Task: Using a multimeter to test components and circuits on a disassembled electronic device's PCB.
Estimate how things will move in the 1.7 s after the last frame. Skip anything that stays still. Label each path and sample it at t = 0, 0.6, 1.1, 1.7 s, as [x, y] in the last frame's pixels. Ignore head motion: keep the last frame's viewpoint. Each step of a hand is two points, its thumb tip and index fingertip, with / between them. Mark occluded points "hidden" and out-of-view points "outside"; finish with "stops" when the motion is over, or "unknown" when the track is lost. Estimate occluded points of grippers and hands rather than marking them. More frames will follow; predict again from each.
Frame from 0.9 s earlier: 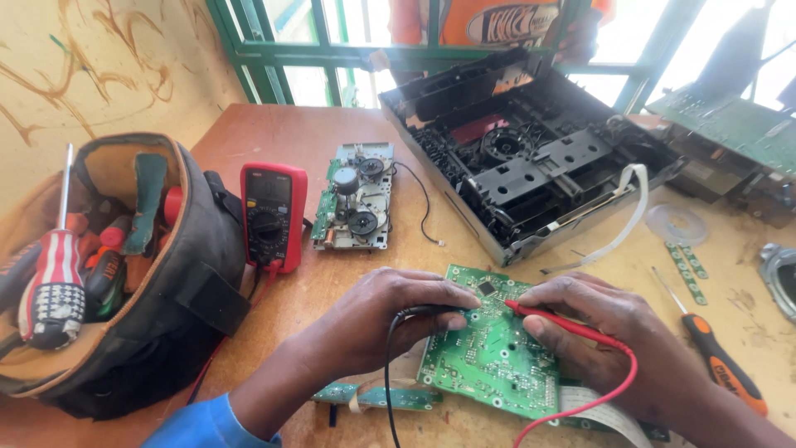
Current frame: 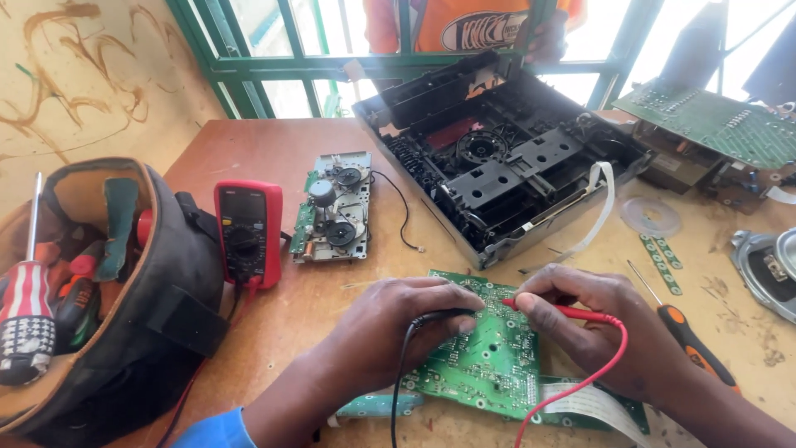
black multimeter probe: [444, 314] [446, 297] [434, 304] [431, 305]
right hand: [518, 302]/[519, 313] [514, 308]/[515, 318] [514, 324]/[502, 310] [519, 307]/[513, 305]

